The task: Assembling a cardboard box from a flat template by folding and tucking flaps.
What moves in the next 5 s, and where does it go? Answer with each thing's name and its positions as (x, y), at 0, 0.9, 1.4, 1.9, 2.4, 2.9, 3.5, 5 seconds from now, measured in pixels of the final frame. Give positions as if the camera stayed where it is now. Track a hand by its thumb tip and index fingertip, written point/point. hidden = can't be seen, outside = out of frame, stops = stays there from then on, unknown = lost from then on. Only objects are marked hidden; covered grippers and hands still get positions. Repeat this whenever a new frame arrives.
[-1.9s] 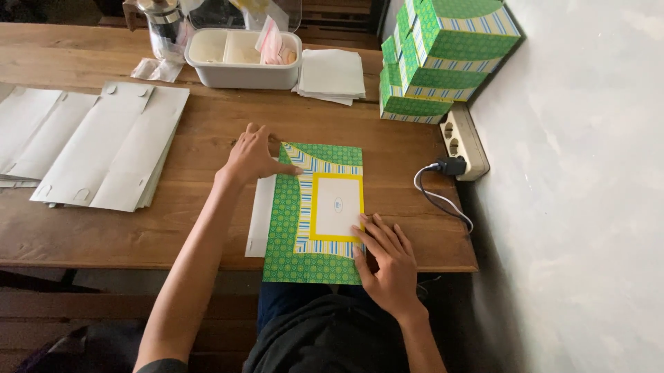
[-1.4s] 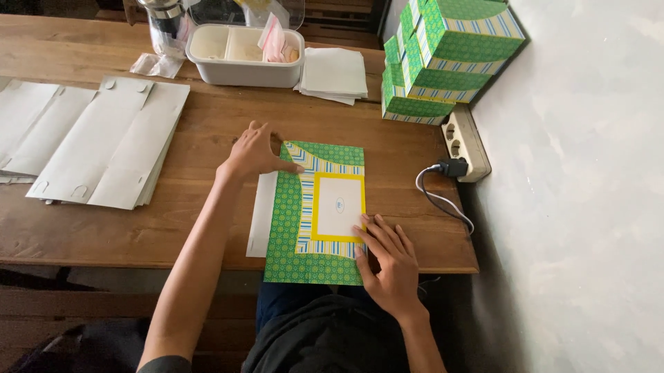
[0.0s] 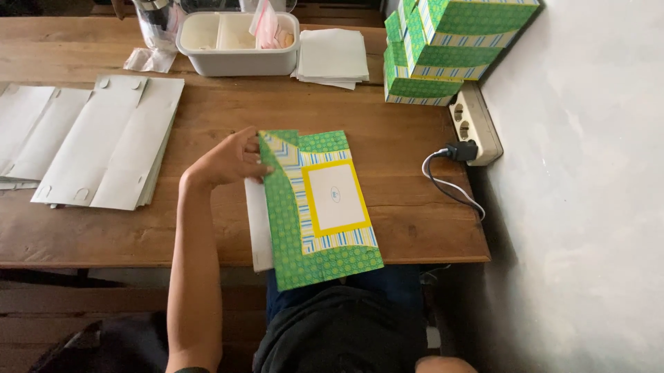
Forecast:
green patterned cardboard box template with white inside: (316, 207) (302, 185) (307, 179) (337, 187) (331, 188) (326, 191) (317, 190) (335, 190)
left hand: (275, 173)/(270, 134) (269, 165)/(262, 124) (292, 139)/(303, 127) (298, 138)/(324, 132) (263, 204)/(222, 176) (263, 216)/(214, 196) (247, 212)/(217, 186) (321, 241)/(309, 205)
right hand: (368, 295)/(389, 318) (413, 250)/(399, 236) (383, 208)/(373, 188) (438, 209)/(423, 189) (436, 211)/(425, 197) (430, 212)/(419, 199) (419, 211)/(413, 190) (345, 236)/(338, 200)

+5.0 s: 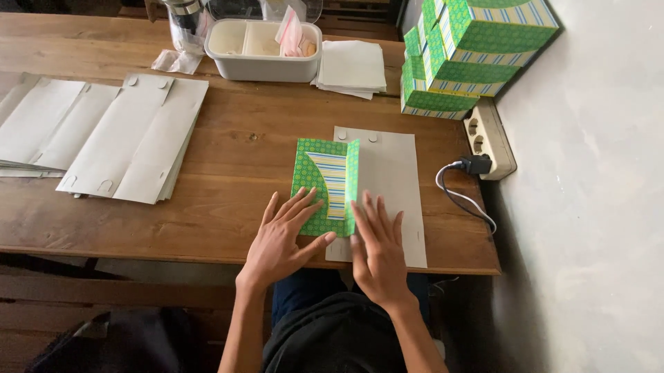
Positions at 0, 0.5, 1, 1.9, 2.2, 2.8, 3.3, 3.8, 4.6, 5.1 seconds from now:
green patterned cardboard box template with white inside: (351, 191) (355, 190) (349, 187) (355, 183) (357, 183) (357, 180) (358, 181) stops
left hand: (335, 240)/(324, 205) (328, 231)/(326, 204) (327, 229)/(326, 202) (319, 234)/(298, 200) (318, 201)/(296, 178) (317, 180)/(300, 159) (315, 251)/(303, 210) (327, 212)/(306, 175) (322, 230)/(304, 190) (321, 242)/(305, 199)
right hand: (359, 236)/(353, 201) (344, 229)/(346, 211) (343, 192)/(359, 164) (326, 220)/(335, 187) stops

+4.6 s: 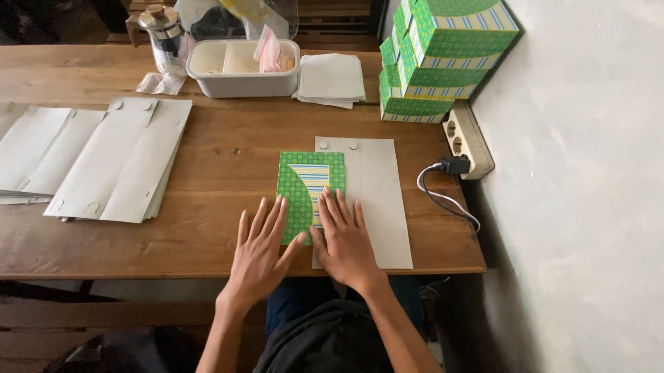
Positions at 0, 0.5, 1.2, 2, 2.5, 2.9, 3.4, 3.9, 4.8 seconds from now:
green patterned cardboard box template with white inside: (342, 190) (342, 191) (341, 193) (339, 199) (332, 193) (276, 162) (273, 191) (318, 188) (308, 203)
left hand: (306, 238)/(287, 200) (305, 250)/(287, 209) (308, 208)/(292, 176) (298, 245)/(295, 225) (280, 227)/(283, 225) (312, 320)/(314, 294) (287, 273)/(280, 266) (328, 277)/(330, 229) (334, 242)/(305, 189)
right hand: (310, 228)/(319, 196) (310, 229)/(319, 196) (310, 230)/(317, 199) (344, 219)/(349, 190) (330, 195)/(326, 193) (270, 172)/(250, 169) (390, 182)/(385, 167) (410, 207)/(418, 197) (341, 258)/(342, 232)

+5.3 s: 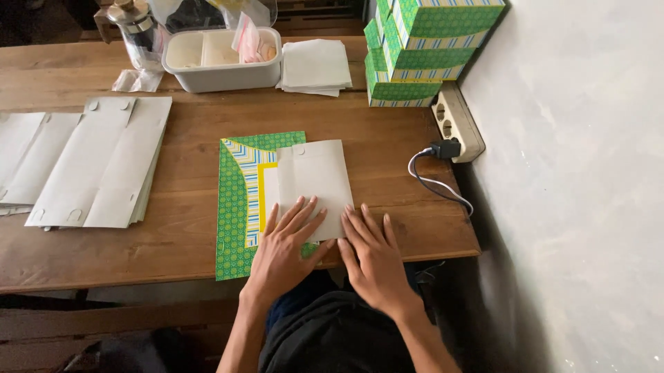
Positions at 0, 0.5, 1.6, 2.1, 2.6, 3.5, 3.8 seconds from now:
right hand: (339, 243)/(340, 214) (329, 184)/(333, 163) (336, 220)/(338, 193) (331, 205)/(335, 175) (339, 256)/(340, 220) (330, 202)/(333, 171) (333, 236)/(336, 201)

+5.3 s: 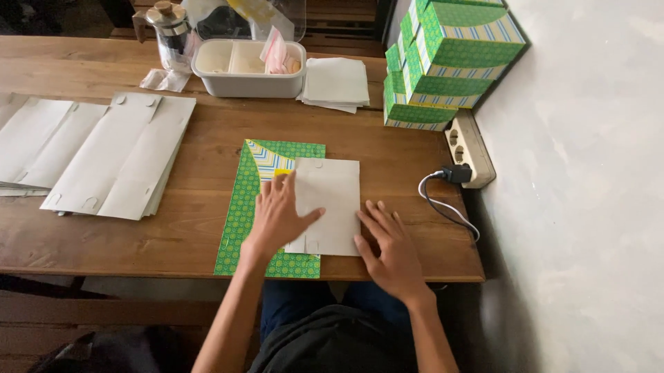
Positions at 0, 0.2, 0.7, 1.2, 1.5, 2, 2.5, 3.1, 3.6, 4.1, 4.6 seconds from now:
green patterned cardboard box template with white inside: (297, 207) (299, 211) (299, 208) (335, 169) (261, 143) (306, 218) (311, 214) (321, 211) (314, 208) (306, 202) (306, 203)
left hand: (324, 211)/(294, 171) (318, 195)/(290, 159) (308, 176)/(295, 152) (341, 53)/(342, 39) (244, 23)/(213, 16) (199, 159)/(207, 156) (246, 193)/(226, 160) (351, 303)/(349, 229) (347, 285)/(338, 207) (349, 232)/(355, 222) (348, 230)/(353, 225)
right hand: (354, 235)/(356, 212) (355, 242)/(356, 218) (356, 241)/(357, 216) (391, 229)/(389, 205) (386, 224)/(359, 213) (385, 220)/(386, 224) (392, 218)/(387, 218) (410, 275)/(402, 249) (371, 236)/(370, 229) (389, 258)/(386, 252) (374, 273)/(372, 262)

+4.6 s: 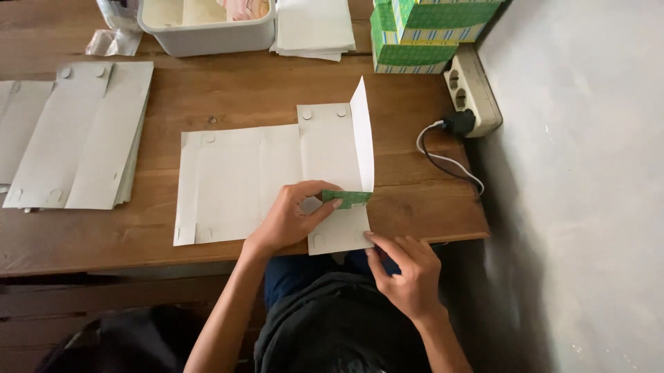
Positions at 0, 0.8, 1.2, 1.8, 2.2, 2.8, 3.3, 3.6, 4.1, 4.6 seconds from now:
left hand: (338, 202)/(344, 195) (340, 192)/(359, 184) (350, 196)/(365, 190) (363, 212)/(373, 199) (366, 217)/(372, 206) (363, 213)/(363, 211) (363, 216)/(360, 211) (360, 220)/(359, 215) (296, 253)/(300, 255) (235, 224)/(222, 199)
right hand: (370, 244)/(367, 234) (371, 204)/(357, 212) (372, 205)/(362, 213) (377, 202)/(370, 209) (383, 202)/(386, 196) (364, 210)/(384, 185) (368, 213)/(379, 185) (405, 192)/(396, 168) (369, 163)/(371, 136) (356, 217)/(355, 185)

